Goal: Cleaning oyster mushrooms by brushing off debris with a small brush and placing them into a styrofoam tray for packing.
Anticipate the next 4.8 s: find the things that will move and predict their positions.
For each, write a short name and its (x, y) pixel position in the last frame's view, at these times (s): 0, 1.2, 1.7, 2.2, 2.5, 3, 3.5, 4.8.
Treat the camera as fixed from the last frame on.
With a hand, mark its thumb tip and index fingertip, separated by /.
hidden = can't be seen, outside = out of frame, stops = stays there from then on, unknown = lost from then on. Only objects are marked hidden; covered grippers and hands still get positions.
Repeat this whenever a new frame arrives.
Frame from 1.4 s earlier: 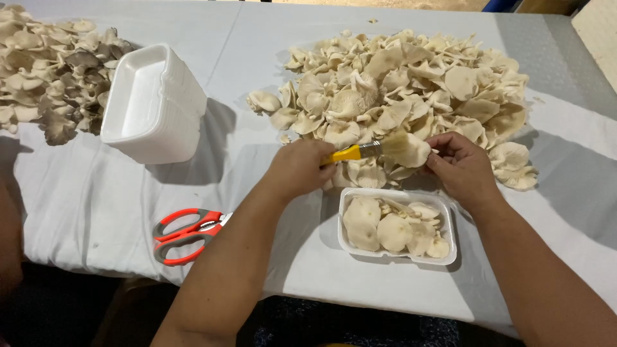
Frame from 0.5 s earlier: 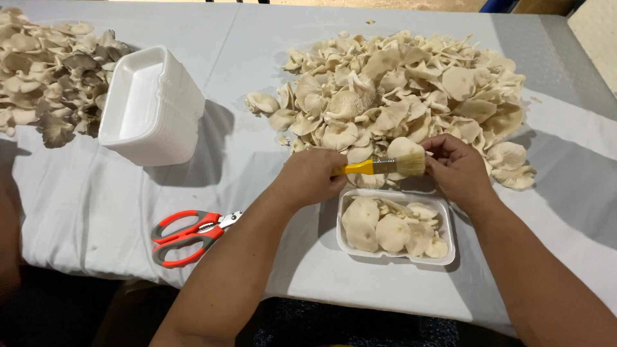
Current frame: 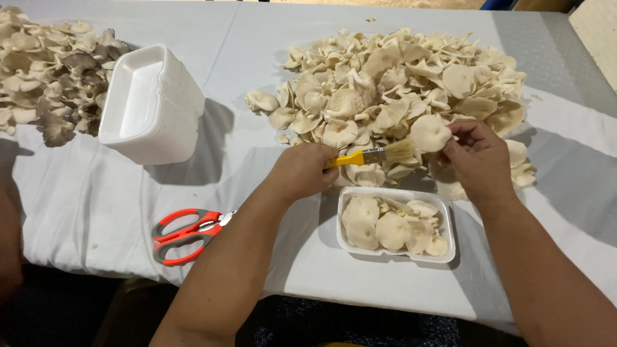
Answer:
small yellow-handled brush: (362, 157) (354, 147) (345, 136) (356, 153) (371, 163) (350, 155) (339, 153) (345, 153)
small round cream oyster mushroom: (430, 133) (411, 151) (410, 149) (414, 152) (408, 154) (412, 152) stops
left hand: (328, 171)/(324, 173) (328, 163)/(328, 154) (327, 152)/(323, 149) (332, 164)/(329, 160) (346, 174)/(341, 166) (325, 166)/(323, 158) (322, 165)/(316, 160) (329, 163)/(326, 160)
right hand: (439, 140)/(446, 131) (426, 154)/(428, 143) (427, 154)/(430, 141) (430, 154)/(432, 144) (425, 157)/(426, 146) stops

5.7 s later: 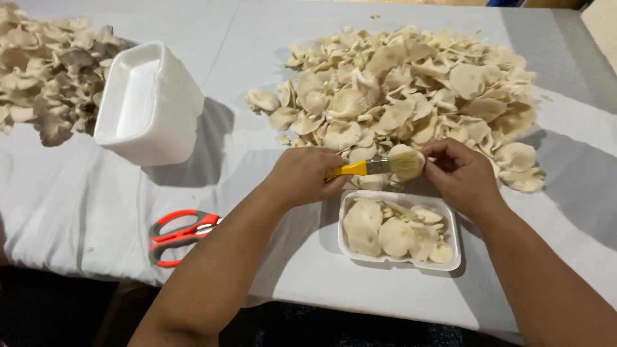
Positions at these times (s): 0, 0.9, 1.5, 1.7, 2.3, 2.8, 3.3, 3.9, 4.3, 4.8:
small yellow-handled brush: (365, 168) (345, 153) (368, 171) (363, 167) (348, 154) (371, 173) (363, 164) (358, 161) (368, 170) (361, 168)
small round cream oyster mushroom: (406, 161) (414, 153) (405, 159) (408, 158) (414, 154) (404, 158) (416, 152) (425, 145) (403, 161) (417, 148)
left hand: (347, 179)/(338, 177) (329, 167)/(324, 159) (350, 182)/(342, 176) (346, 179)/(338, 175) (331, 166)/(326, 161) (349, 184)/(339, 180) (344, 176)/(333, 174) (341, 173)/(324, 174) (351, 180)/(336, 180) (343, 179)/(333, 176)
right hand: (422, 163)/(424, 152) (434, 159)/(435, 147) (422, 163)/(424, 152) (425, 161)/(426, 149) (433, 160)/(434, 147) (423, 164)/(423, 152) (430, 159)/(431, 148) (439, 151)/(440, 142) (421, 170)/(417, 154) (433, 157)/(435, 145)

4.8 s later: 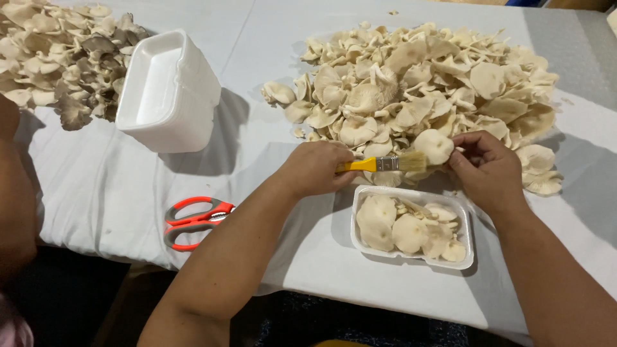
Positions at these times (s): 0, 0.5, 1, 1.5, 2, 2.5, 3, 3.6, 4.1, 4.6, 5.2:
small yellow-handled brush: (375, 164) (376, 160) (373, 157) (364, 149) (384, 167) (366, 148) (376, 153) (370, 151) (374, 153) (375, 160) (376, 162)
small round cream oyster mushroom: (433, 147) (422, 158) (424, 159) (431, 150) (420, 157) (421, 158) (422, 159) (435, 149) stops
left hand: (356, 174)/(347, 171) (359, 170)/(349, 167) (353, 167)/(340, 169) (348, 159)/(343, 160) (365, 177)/(354, 176) (347, 160)/(339, 160) (358, 165)/(348, 162) (350, 163)/(344, 161) (357, 165)/(345, 163) (355, 172)/(345, 169) (359, 172)/(350, 169)
right hand: (449, 155)/(452, 144) (438, 163)/(436, 153) (435, 163)/(437, 152) (447, 159)/(448, 147) (437, 164)/(435, 153) (436, 163)/(438, 154) (435, 163)/(436, 154) (450, 157)/(450, 145) (453, 155)/(453, 143) stops

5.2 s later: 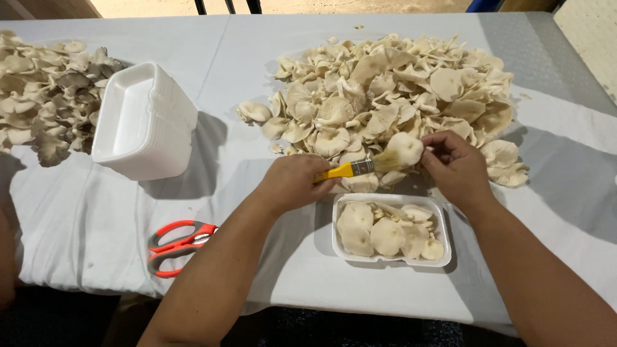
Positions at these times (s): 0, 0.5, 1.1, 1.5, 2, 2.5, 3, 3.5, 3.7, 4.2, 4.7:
small yellow-handled brush: (350, 170) (351, 171) (343, 161) (356, 176) (341, 161) (341, 160) (356, 173) (337, 157) (336, 157) (356, 173) (343, 162)
small round cream oyster mushroom: (405, 149) (398, 155) (404, 152) (394, 163) (402, 154) (404, 152) (392, 163) (402, 153) (402, 154) (394, 160) (402, 151)
left hand: (334, 181)/(326, 179) (334, 180)/(329, 178) (327, 173)/(319, 174) (338, 184)/(330, 182) (326, 173)/(318, 174) (326, 173)/(317, 173) (340, 183)/(335, 178) (324, 170)/(319, 164) (323, 171)/(319, 164) (340, 185)/(333, 179) (328, 177)/(324, 172)
right hand: (421, 153)/(422, 144) (409, 158)/(411, 149) (418, 153)/(420, 145) (407, 162)/(406, 155) (418, 157)/(420, 147) (420, 155)/(421, 144) (405, 164)/(403, 156) (418, 156)/(419, 146) (417, 157)/(418, 147) (403, 165)/(401, 157) (418, 157)/(417, 146)

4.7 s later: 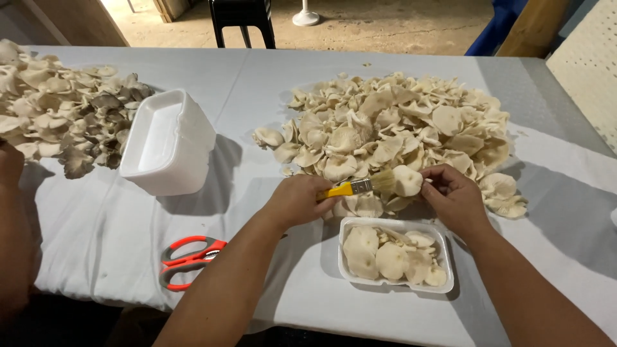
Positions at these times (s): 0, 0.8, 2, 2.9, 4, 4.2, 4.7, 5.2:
small yellow-handled brush: (351, 188) (363, 199) (359, 197) (338, 175) (343, 180) stops
small round cream oyster mushroom: (406, 180) (396, 189) (396, 188) (379, 214) (367, 240) stops
left hand: (336, 201)/(332, 197) (348, 209)/(342, 204) (344, 206)/(338, 202) (329, 188)/(319, 189) (329, 193)/(323, 191) (329, 193)/(324, 190) (330, 192)/(322, 196) (332, 195)/(328, 192)
right hand: (421, 186)/(420, 175) (412, 192)/(409, 181) (413, 192)/(411, 182) (394, 224)/(398, 214) (377, 243)/(384, 244) (396, 229)/(399, 227) (459, 196)/(463, 199) (454, 216)/(473, 225)

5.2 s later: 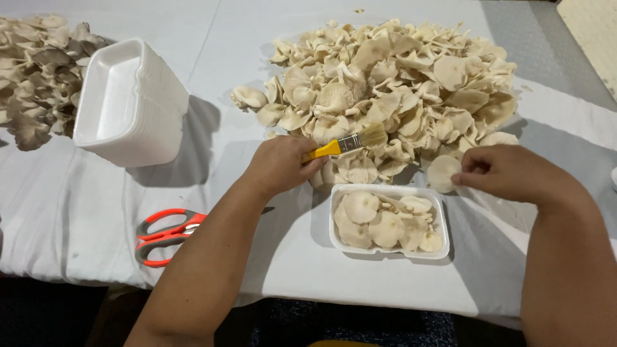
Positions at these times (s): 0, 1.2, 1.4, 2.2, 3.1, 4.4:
small yellow-handled brush: (338, 146) (348, 155) (347, 155) (389, 170) (472, 191) (338, 129)
flat cream oyster mushroom: (443, 173) (442, 176) (441, 177) (474, 165) (529, 197) (445, 136)
left hand: (322, 159)/(318, 156) (329, 167)/(317, 170) (329, 168)/(316, 172) (366, 179)/(346, 184) (445, 201)/(419, 203) (322, 148)/(306, 151)
right hand: (454, 177)/(473, 187) (460, 174)/(462, 176) (453, 173)/(464, 174) (484, 160)/(483, 159) (545, 187)/(540, 184) (461, 135)/(456, 126)

